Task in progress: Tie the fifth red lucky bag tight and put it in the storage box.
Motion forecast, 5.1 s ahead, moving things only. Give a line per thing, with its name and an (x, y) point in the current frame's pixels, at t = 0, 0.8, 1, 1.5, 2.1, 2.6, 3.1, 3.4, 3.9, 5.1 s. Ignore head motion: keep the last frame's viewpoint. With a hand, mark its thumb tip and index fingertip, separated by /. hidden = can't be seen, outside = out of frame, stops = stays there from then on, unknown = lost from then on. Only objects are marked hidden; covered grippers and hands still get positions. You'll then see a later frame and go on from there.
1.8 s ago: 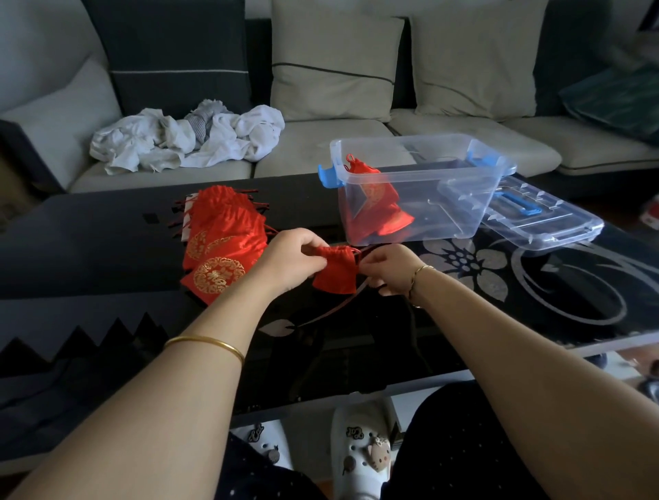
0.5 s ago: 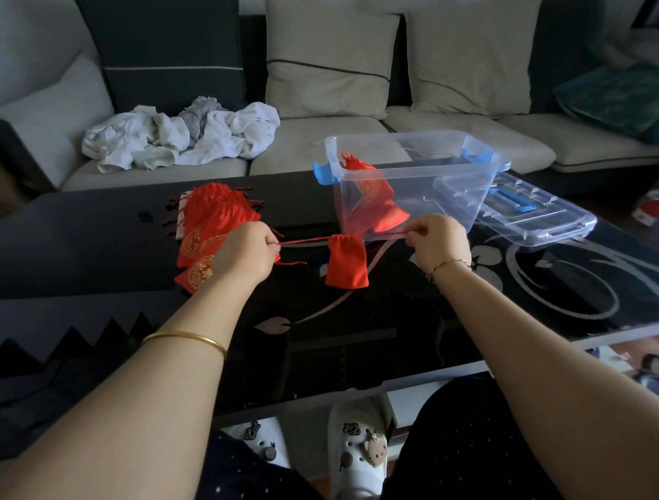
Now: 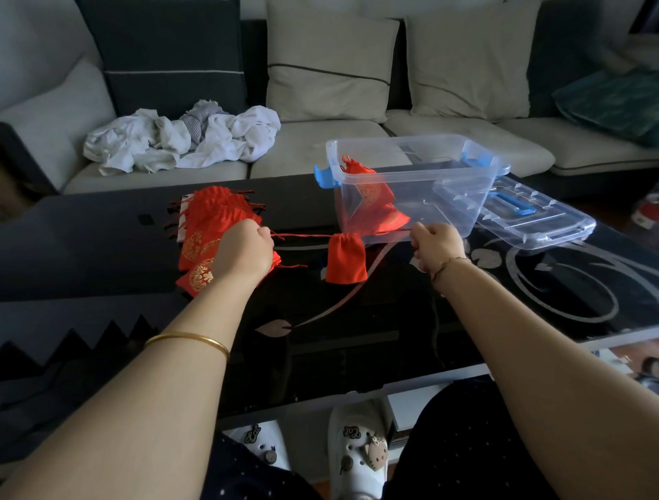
small red drawstring lucky bag: (346, 259) (354, 284) (356, 279) (340, 273) (354, 287) (346, 260) (353, 252) (366, 271) (367, 285) (352, 267)
left hand: (253, 225)/(261, 241) (356, 211)/(360, 212) (356, 214)/(356, 220) (340, 216)/(345, 212) (344, 213)/(358, 196) (322, 205)/(332, 224) (307, 185)/(320, 209) (330, 200)/(338, 221) (366, 236)/(365, 242) (326, 218)/(326, 214)
right hand: (415, 229)/(417, 241) (361, 179)/(356, 199) (372, 177)/(355, 193) (349, 228)/(353, 246) (344, 230)/(333, 238) (379, 207)/(375, 221) (393, 214)/(391, 219) (402, 209)/(399, 217) (372, 203)/(361, 232) (350, 228)/(347, 234)

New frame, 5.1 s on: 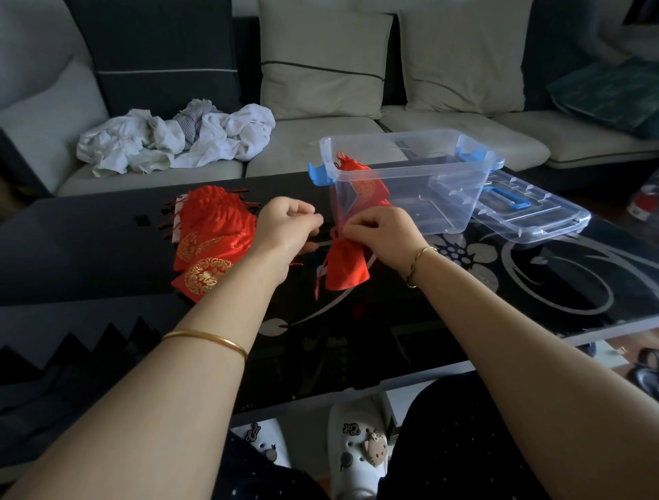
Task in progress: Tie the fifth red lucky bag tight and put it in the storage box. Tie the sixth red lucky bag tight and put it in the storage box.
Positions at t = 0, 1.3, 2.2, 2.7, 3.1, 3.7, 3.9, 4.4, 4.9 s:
small red drawstring lucky bag: (346, 264) (344, 249) (355, 207) (360, 187) stops
red lucky bag with gold emblem: (209, 270) (209, 270) (209, 270) (209, 270) (230, 273) (268, 266) (289, 249) (321, 248) (323, 250)
left hand: (320, 216)/(319, 212) (322, 214)/(327, 222) (292, 210)/(299, 205) (239, 243)/(222, 226) (210, 274)/(185, 261) (260, 262)/(254, 256) (277, 227)/(278, 225) (281, 224)/(287, 222) (264, 213)/(271, 220)

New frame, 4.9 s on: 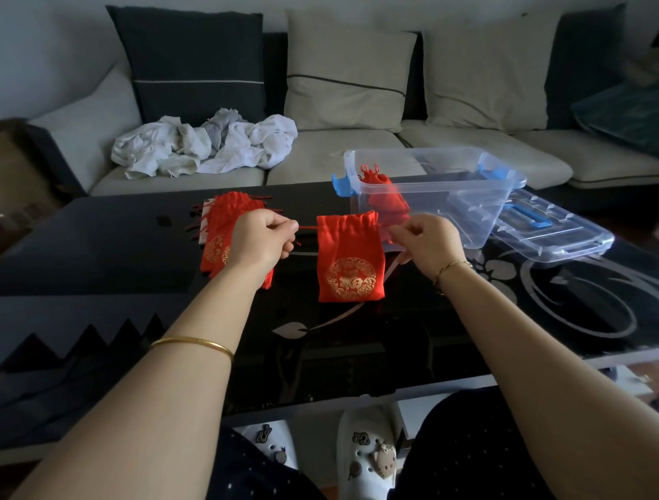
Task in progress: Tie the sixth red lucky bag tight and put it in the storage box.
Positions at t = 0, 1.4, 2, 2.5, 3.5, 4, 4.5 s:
red lucky bag with gold emblem: (350, 259) (347, 267) (350, 266) (347, 272) (351, 274) (350, 254) (354, 278)
left hand: (291, 220)/(297, 227) (363, 203)/(366, 206) (361, 201)/(368, 201) (354, 212)/(366, 198) (316, 191)/(329, 205) (300, 192)/(312, 195) (364, 213)/(364, 222)
right hand: (392, 227)/(393, 240) (376, 181)/(362, 212) (366, 197)/(361, 210) (367, 207)/(360, 217) (378, 191)/(383, 208) (399, 204)/(392, 212) (376, 179)/(358, 205)

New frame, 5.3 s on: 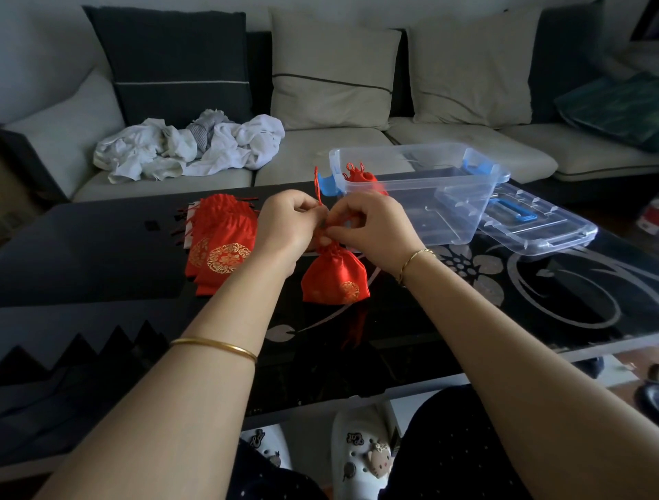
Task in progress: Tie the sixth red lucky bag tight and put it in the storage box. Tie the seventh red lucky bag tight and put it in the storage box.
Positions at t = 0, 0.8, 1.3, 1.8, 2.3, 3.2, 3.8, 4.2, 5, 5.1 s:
red lucky bag with gold emblem: (335, 276) (335, 274) (341, 268) (342, 257) (398, 136) (417, 192) (427, 220) stops
red lucky bag with gold emblem: (227, 250) (227, 250) (227, 250) (227, 250) (227, 250) (227, 250) (237, 258) (279, 239) (338, 249) (338, 250)
left hand: (324, 209)/(327, 214) (337, 224)/(336, 218) (316, 211)/(316, 219) (327, 202)/(333, 212) (348, 116)/(355, 116) (245, 214)/(243, 206) (218, 248)/(219, 261) (270, 199)/(271, 212) (315, 209)/(317, 218) (316, 209)/(317, 218)
right hand: (327, 229)/(328, 221) (337, 225)/(349, 229) (363, 223)/(359, 230) (345, 261)/(360, 233) (416, 114)/(413, 111) (329, 158)/(315, 152) (259, 264)/(258, 262) (313, 257)/(314, 242) (384, 239)/(380, 236) (379, 235)/(377, 240)

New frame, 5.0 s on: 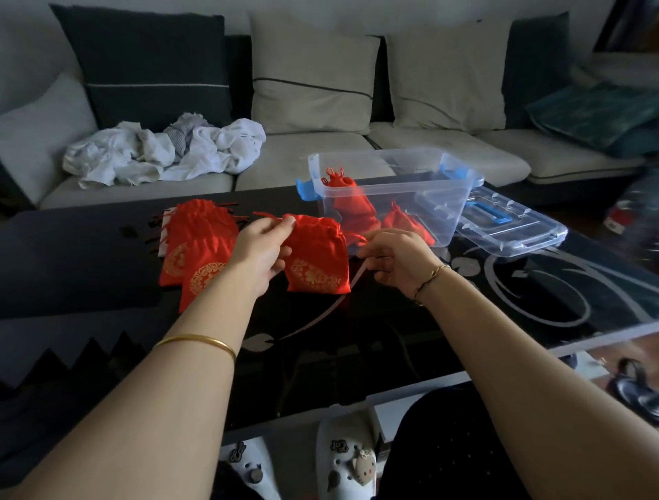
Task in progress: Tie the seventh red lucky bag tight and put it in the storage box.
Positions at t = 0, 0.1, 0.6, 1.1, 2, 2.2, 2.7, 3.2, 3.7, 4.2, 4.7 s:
red lucky bag with gold emblem: (316, 256) (316, 256) (315, 254) (317, 253) (324, 268) (324, 269) (320, 272) (315, 282) (320, 284) (326, 252) (334, 293)
left hand: (293, 215)/(295, 224) (293, 215)/(295, 224) (270, 206)/(282, 211) (248, 212)/(261, 225) (341, 198)/(345, 190) (344, 190)/(343, 194) (327, 190)/(332, 186) (331, 190)/(342, 169) (311, 183)/(317, 192) (259, 179)/(274, 200) (349, 220)/(342, 228)
right hand: (363, 244)/(359, 241) (358, 240)/(356, 245) (365, 229)/(363, 248) (373, 221)/(371, 234) (345, 157)/(342, 181) (364, 153)/(350, 180) (341, 189)/(347, 209) (331, 206)/(317, 212) (357, 183)/(349, 207) (384, 196)/(382, 214) (345, 172)/(336, 197)

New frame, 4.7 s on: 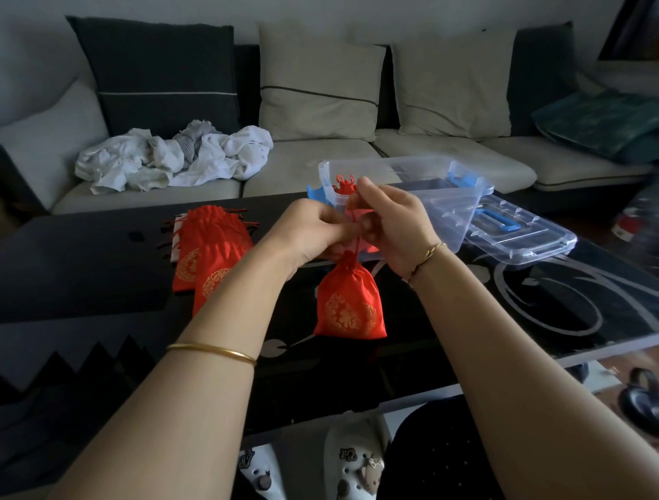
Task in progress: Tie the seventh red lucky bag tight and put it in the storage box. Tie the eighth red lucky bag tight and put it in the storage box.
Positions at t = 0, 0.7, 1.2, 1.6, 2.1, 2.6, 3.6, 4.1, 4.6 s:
red lucky bag with gold emblem: (349, 299) (344, 284) (343, 289) (344, 274) (339, 272) (380, 233) (399, 231) (408, 231) (408, 231)
red lucky bag with gold emblem: (217, 271) (217, 271) (217, 271) (217, 271) (217, 271) (217, 271) (217, 271) (203, 272) (253, 257)
left hand: (363, 227)/(356, 235) (334, 219)/(335, 223) (342, 218)/(346, 214) (344, 225)/(340, 224) (333, 217)/(328, 227) (347, 161)/(357, 168) (250, 235)/(252, 238) (228, 274)/(216, 283) (276, 267)/(274, 247)
right hand: (359, 180)/(350, 205) (342, 238)/(345, 228) (346, 233)/(350, 246) (348, 234)/(349, 238) (368, 244)/(364, 238) (400, 217)/(401, 215) (330, 191)/(324, 196) (232, 282)/(249, 291) (298, 246)/(297, 250)

